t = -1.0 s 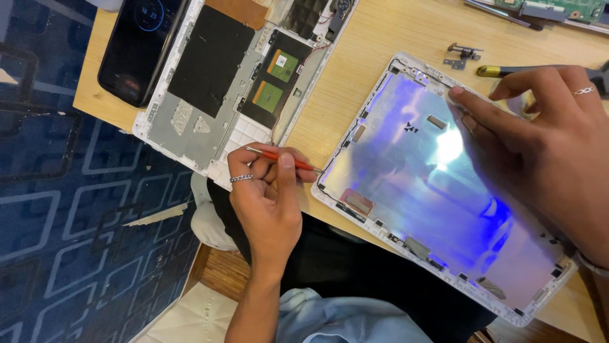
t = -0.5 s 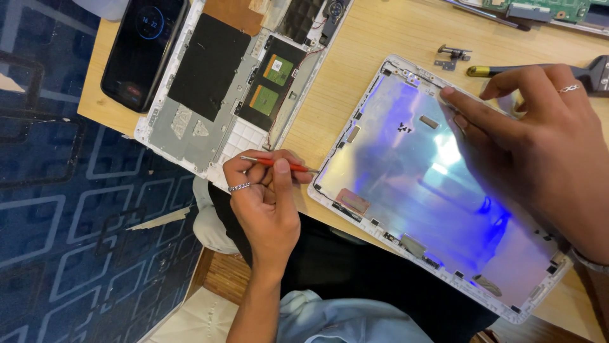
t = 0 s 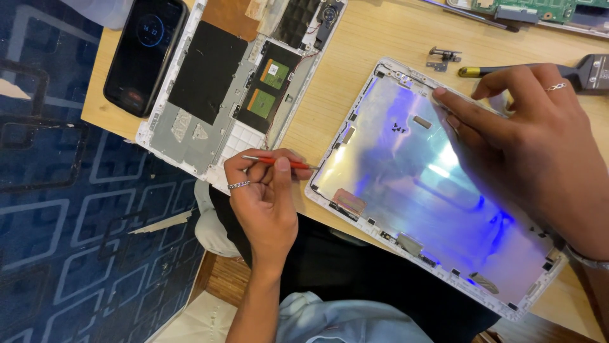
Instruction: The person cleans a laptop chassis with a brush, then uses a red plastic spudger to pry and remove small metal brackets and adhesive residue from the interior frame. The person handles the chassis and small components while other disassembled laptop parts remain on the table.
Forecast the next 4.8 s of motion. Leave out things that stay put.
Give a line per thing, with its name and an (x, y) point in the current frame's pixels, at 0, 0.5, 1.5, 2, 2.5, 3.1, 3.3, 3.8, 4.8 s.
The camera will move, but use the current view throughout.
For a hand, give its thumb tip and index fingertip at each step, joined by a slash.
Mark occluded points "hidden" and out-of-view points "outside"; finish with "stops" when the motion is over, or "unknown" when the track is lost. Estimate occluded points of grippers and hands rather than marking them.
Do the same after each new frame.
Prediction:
red spudger with metal tips: (280, 162) (284, 165) (286, 162) (287, 165) (288, 173) (288, 175) (289, 175) (284, 172) (458, 0)
left hand: (282, 160)/(273, 161) (289, 164)/(278, 159) (293, 163)/(281, 157) (295, 169)/(282, 159) (293, 177)/(280, 171) (293, 179)/(280, 171) (294, 179)/(283, 171) (289, 173)/(274, 168) outside
right hand: (448, 116)/(433, 99) (452, 120)/(436, 99) (444, 114)/(436, 93) (446, 113)/(436, 88) (448, 118)/(434, 88) (449, 119)/(435, 91) (447, 118)/(435, 91) (443, 104)/(433, 86) (443, 100)/(431, 61)

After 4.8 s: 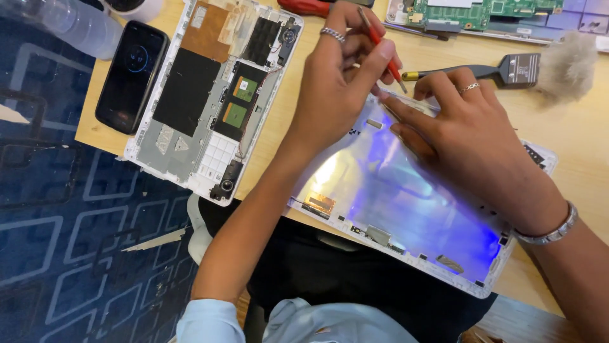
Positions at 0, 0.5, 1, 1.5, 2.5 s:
red spudger with metal tips: (383, 50) (377, 63) (373, 74) (377, 76) (384, 82)
left hand: (391, 44)/(376, 41) (383, 59)/(375, 57) (379, 83)/(379, 77) (382, 84)/(379, 80) (390, 87)/(385, 88)
right hand: (397, 127)/(381, 94) (408, 139)/(392, 110) (405, 139)/(394, 111) (405, 139)/(392, 110) (408, 125)/(420, 124)

